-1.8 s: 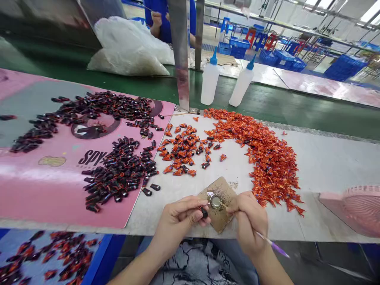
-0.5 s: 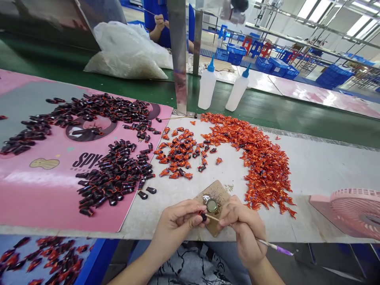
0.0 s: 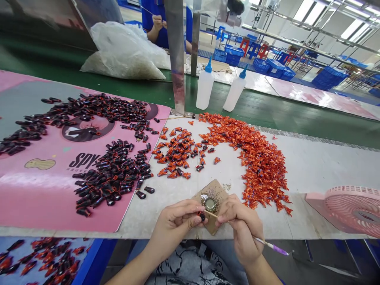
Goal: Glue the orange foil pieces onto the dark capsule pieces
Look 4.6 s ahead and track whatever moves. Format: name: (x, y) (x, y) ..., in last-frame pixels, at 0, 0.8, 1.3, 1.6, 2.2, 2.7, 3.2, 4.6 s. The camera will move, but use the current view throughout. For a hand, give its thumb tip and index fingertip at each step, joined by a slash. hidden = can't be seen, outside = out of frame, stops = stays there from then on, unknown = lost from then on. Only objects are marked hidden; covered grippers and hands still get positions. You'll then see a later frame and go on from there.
thin wooden glue stick with purple end: (247, 234) (253, 182) (240, 223) (227, 213) (226, 209) (233, 228) (228, 229) (227, 229)
dark capsule piece: (202, 216) (201, 217) (202, 224) (196, 215) (204, 226) (200, 211) (201, 215) (207, 225)
orange foil piece: hidden (243, 174) (212, 217) (201, 198) (207, 183) (205, 211) (206, 217) (213, 221)
left hand: (206, 217)/(208, 212) (201, 216)/(204, 211) (204, 221)/(208, 217) (194, 215)/(197, 206) (200, 227)/(205, 220) (200, 213)/(201, 204) (205, 215)/(207, 207) (206, 228)/(206, 237)
right hand: (228, 214)/(220, 230) (244, 175)/(239, 179) (207, 218)/(211, 214) (203, 196)/(199, 197) (204, 190)/(203, 184) (206, 219)/(202, 209) (205, 217)/(200, 211) (212, 226)/(212, 240)

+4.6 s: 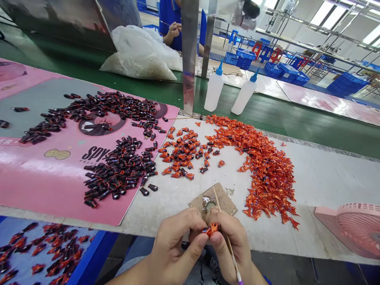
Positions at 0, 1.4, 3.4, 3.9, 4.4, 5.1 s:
thin wooden glue stick with purple end: (227, 237) (238, 234) (287, 218) (284, 194) (298, 190) (275, 181)
dark capsule piece: (207, 231) (210, 227) hidden hidden hidden (193, 164)
orange foil piece: (213, 228) (216, 227) hidden hidden hidden (197, 162)
left hand: (206, 235)/(205, 244) (202, 220)/(203, 235) unknown
right hand: (212, 234)/(211, 247) (216, 234)/(209, 220) (283, 189)/(286, 207) (278, 184)/(271, 188) (289, 186)/(285, 186) (264, 171)/(258, 174)

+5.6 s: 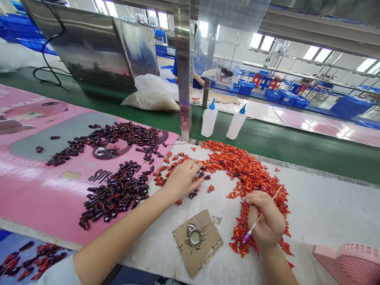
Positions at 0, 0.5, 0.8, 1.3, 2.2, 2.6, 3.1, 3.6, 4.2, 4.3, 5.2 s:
thin wooden glue stick with purple end: (263, 214) (264, 218) (264, 213) (265, 210) (263, 209) (259, 207) (256, 209) (257, 216) (282, 215) (277, 214) (269, 207)
heap of orange foil pieces: (252, 179) (252, 179) (252, 179) (258, 183) (255, 182) (255, 186) (264, 190) (270, 195) (270, 192) stops
bunch of glued orange and dark pieces: (180, 174) (178, 176) (181, 175) (181, 175) (181, 175) (181, 175) (181, 175) (181, 175) (181, 175) (181, 175) (190, 161)
left hand: (199, 179)/(202, 168) (202, 180)/(200, 176) (208, 170)/(208, 161) (232, 173)/(231, 166) (218, 151)/(217, 143) (239, 152)/(238, 148) (254, 154)/(259, 150) (256, 202)/(258, 173) (227, 192)/(231, 183) (218, 190)/(220, 188) (197, 185)/(208, 183)
right hand: (254, 201)/(245, 206) (255, 203)/(245, 209) (257, 201)/(247, 205) (259, 199)/(249, 203) (258, 197)/(248, 201) (255, 196)/(245, 200) (252, 199)/(242, 204) (252, 204)/(244, 210) (271, 200)/(264, 201) (268, 200)/(260, 201) (259, 196)/(252, 197)

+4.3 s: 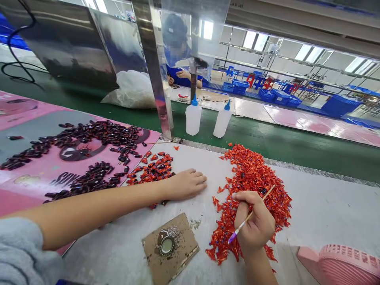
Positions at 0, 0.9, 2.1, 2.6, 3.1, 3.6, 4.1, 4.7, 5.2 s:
thin wooden glue stick with purple end: (252, 214) (244, 207) (238, 206) (239, 206) (240, 209) (243, 208) (240, 207) (239, 205) (240, 204)
bunch of glued orange and dark pieces: (152, 174) (168, 159) (180, 152) (187, 152) (182, 153) stops
left hand: (199, 190)/(202, 188) (176, 185)/(189, 183) (177, 149)/(185, 146) (188, 147)/(189, 143) (208, 142)/(207, 140) (202, 144)/(204, 139) (202, 148)/(202, 145) (214, 153)/(215, 149) (183, 136)/(194, 132)
right hand: (245, 199)/(235, 200) (236, 194)/(227, 196) (231, 194)/(221, 197) (232, 195)/(222, 198) (233, 196)/(223, 201) (236, 195)/(225, 201) (235, 195)/(225, 201) (234, 195)/(223, 198) (233, 194)/(224, 196)

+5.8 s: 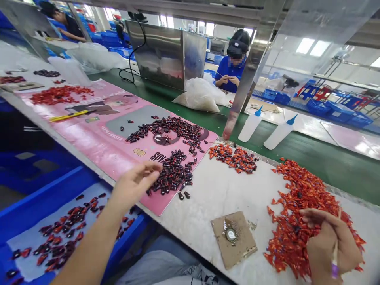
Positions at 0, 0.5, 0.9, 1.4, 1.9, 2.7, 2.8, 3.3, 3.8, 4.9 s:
thin wooden glue stick with purple end: (337, 241) (293, 270) (252, 259) (260, 257) (264, 254) (260, 263) (261, 264) (264, 262) (265, 268) (268, 271)
dark capsule piece: hidden (185, 191) (208, 221) (211, 217) (216, 224) (219, 233) stops
left hand: (162, 172)/(163, 169) (177, 196)/(188, 198) (209, 218)/(207, 216) (215, 217)/(214, 211) (216, 224)/(219, 214) (221, 235)/(222, 225) (220, 236)/(223, 225) (220, 237)/(224, 227) (221, 238)/(225, 228) (221, 235)/(223, 225)
right hand: (321, 215)/(309, 209) (273, 231)/(259, 225) (240, 229)/(231, 248) (250, 230)/(237, 247) (256, 228)/(236, 246) (251, 234)/(228, 250) (252, 235)/(228, 251) (259, 245)/(229, 252) (259, 251)/(231, 256) (257, 240)/(234, 253)

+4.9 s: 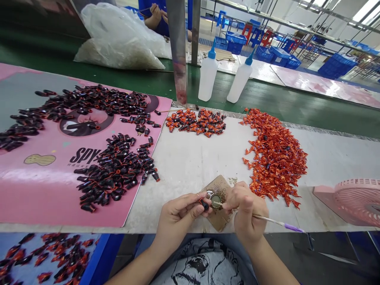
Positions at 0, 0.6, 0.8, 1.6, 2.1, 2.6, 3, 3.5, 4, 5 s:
thin wooden glue stick with purple end: (261, 218) (260, 229) (257, 221) (258, 226) (288, 222) (278, 182) (250, 175) (246, 216) (258, 224) (251, 260)
dark capsule piece: (205, 206) (206, 205) (206, 205) (208, 207) (208, 207) (206, 207) (205, 207) (211, 204) (223, 207) hidden
orange foil piece: hidden hidden hidden hidden hidden hidden (239, 162) (219, 197) (230, 207) (225, 238)
left hand: (207, 206)/(207, 194) (209, 207)/(209, 195) (208, 206)/(208, 194) (209, 209)/(214, 201) (209, 208)/(211, 197) (206, 207)/(207, 199) (205, 208)/(206, 199) (211, 204)/(209, 195) (227, 209)/(226, 201) (221, 236)/(228, 242)
right hand: (246, 196)/(225, 215) (248, 210)/(223, 225) (238, 196)/(225, 213) (252, 206)/(224, 222) (279, 201)/(249, 202) (264, 170)/(258, 164) (237, 163)/(234, 168) (221, 198)/(219, 199) (228, 215)/(229, 203) (228, 233)/(219, 235)

